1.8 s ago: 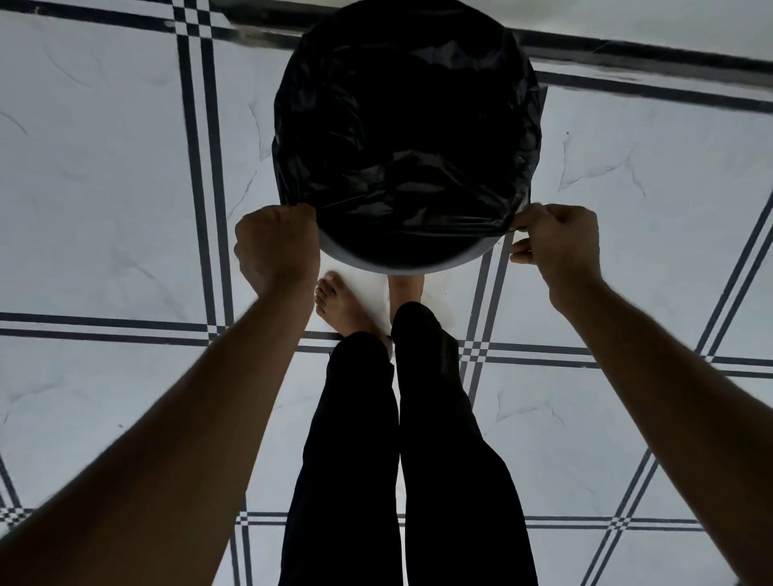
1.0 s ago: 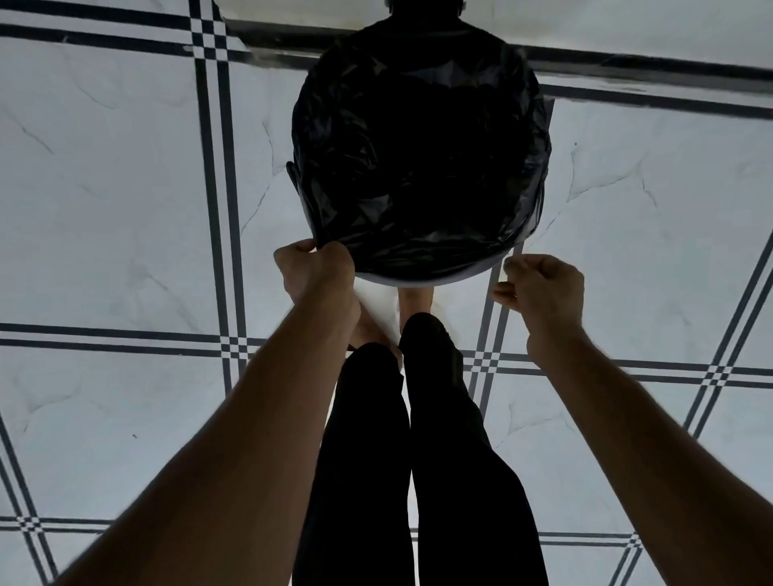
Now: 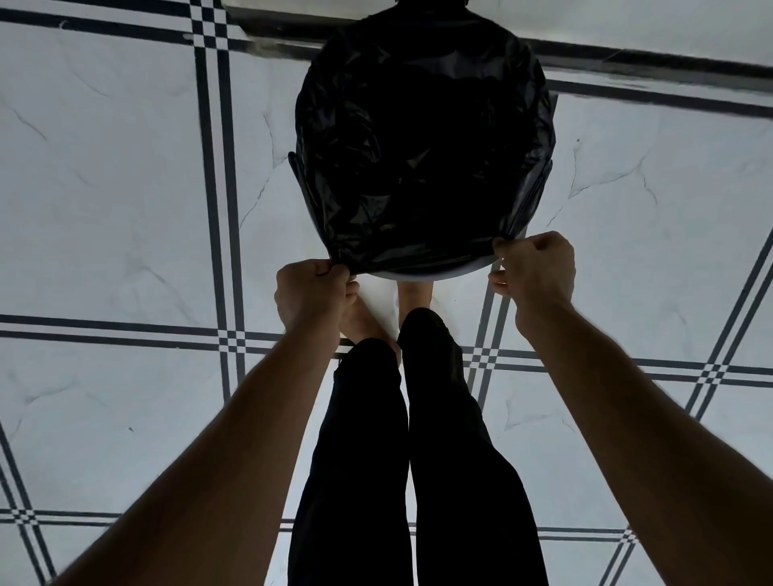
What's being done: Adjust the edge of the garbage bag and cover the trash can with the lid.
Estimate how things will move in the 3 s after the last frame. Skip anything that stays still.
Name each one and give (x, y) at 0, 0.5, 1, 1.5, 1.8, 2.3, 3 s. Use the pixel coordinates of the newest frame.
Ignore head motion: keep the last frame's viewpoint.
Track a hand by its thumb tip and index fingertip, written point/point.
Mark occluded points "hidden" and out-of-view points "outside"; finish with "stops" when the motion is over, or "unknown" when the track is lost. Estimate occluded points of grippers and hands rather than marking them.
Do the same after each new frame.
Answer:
left hand: (345, 273)/(352, 276) (358, 276)/(365, 281) (340, 271)/(344, 276) (350, 280)/(352, 280) (354, 283)/(357, 285) (369, 289)/(369, 290) (368, 277)/(370, 282)
right hand: (501, 241)/(509, 247) (513, 257)/(509, 277) (541, 306)/(530, 314) (463, 218)/(468, 263) (488, 245)/(492, 263) (511, 271)/(518, 258) (494, 257)/(491, 251)

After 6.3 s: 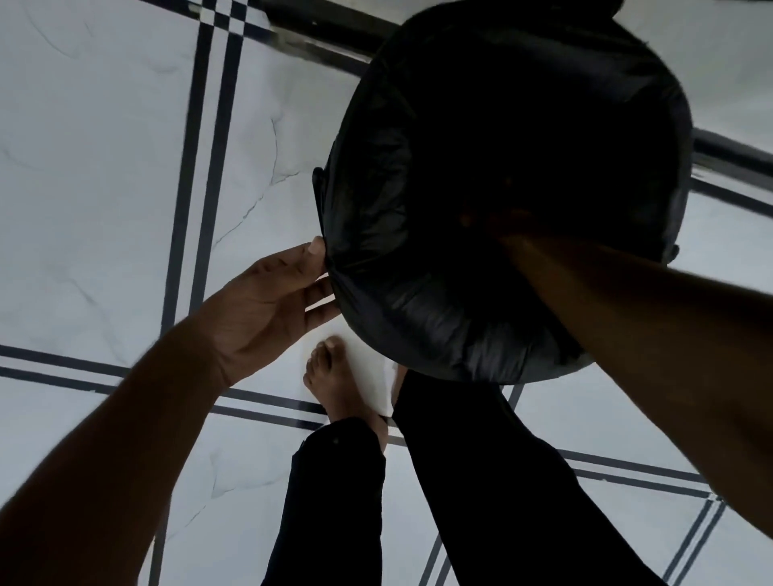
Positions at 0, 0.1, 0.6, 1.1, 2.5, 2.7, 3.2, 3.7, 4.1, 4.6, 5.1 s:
black garbage bag: (505, 187) (503, 188) (497, 193) (487, 195) (498, 187) (490, 194) (498, 202) (500, 201) (496, 199) stops
left hand: (328, 249)/(356, 248) (326, 253)/(356, 250) (326, 238)/(359, 246) (303, 262)/(346, 282) (301, 292)/(363, 318) (297, 286)/(357, 310) (298, 284)/(359, 298) (299, 278)/(378, 302) (290, 278)/(370, 293) (270, 295)/(345, 315) outside/(413, 53)

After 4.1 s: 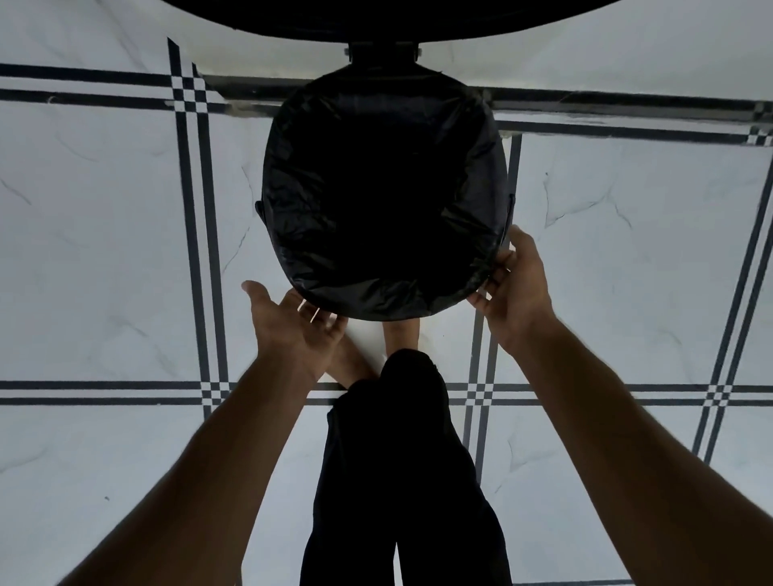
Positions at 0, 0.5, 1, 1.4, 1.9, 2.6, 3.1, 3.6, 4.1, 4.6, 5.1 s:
round dark trash can lid: (389, 17) (389, 17) (389, 17) (389, 17) (389, 17) (389, 17) (389, 17) (389, 17) (389, 17) (391, 123) (386, 193)
left hand: (253, 273)/(317, 274) (245, 288)/(302, 293) (286, 91)/(294, 117) (257, 73)/(297, 127) (219, 118)/(255, 140) (259, 254)/(302, 262) (255, 271)/(308, 270) (274, 290)/(326, 290) (195, 193)/(215, 193) (242, 177)/(247, 151) (344, 306)/(311, 261)
right hand: (507, 230)/(474, 241) (531, 214)/(520, 223) (441, 84)/(437, 86) (455, 101)/(438, 89) (481, 85)/(478, 113) (524, 237)/(474, 255) (510, 260)/(460, 273) (494, 276)/(435, 284) (568, 207)/(548, 195) (597, 192)/(573, 170) (458, 288)/(458, 294)

